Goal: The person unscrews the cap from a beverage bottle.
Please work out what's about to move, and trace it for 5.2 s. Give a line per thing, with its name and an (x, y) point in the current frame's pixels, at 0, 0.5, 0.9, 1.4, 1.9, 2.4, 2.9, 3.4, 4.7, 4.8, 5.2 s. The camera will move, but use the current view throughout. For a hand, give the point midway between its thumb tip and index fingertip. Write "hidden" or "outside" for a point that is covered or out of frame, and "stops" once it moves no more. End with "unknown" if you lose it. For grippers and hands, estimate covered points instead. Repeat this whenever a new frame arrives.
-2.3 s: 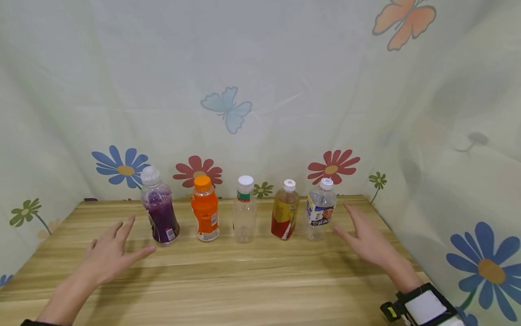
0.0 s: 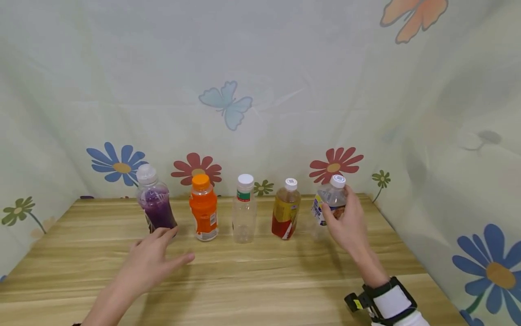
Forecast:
clear plastic bottle with blue and white label: (329, 206) (331, 204) (322, 207) (302, 214) (278, 223) (260, 226) (251, 228) (246, 228) (241, 234) stops
white screw cap: (338, 181) (345, 177) (339, 178) (323, 184) (299, 194) (280, 197) (272, 204) (270, 207) (274, 220) (275, 220) hidden
left hand: (195, 238) (203, 237) (212, 236) (217, 236) (223, 234) (230, 236) (237, 233) (243, 233) (239, 237) stops
right hand: (336, 194) (342, 191) (335, 192) (317, 198) (292, 208) (272, 212) (264, 220) (259, 221) (272, 222) (273, 222) (278, 228)

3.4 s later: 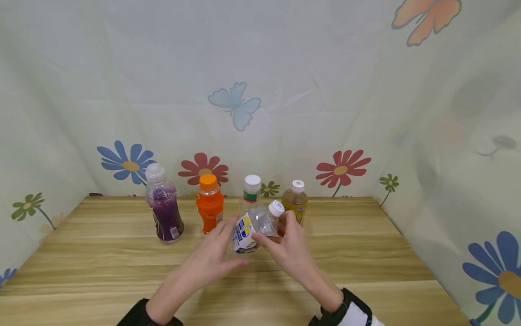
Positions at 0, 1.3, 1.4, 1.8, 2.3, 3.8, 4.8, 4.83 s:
clear plastic bottle with blue and white label: (252, 229) (246, 235) (246, 235) (247, 239) (247, 239) (245, 234) stops
white screw cap: (276, 208) (280, 221) (281, 222) hidden hidden (276, 222) stops
right hand: (265, 222) (278, 223) (279, 223) (284, 230) (287, 229) (280, 213) (276, 221) (276, 221)

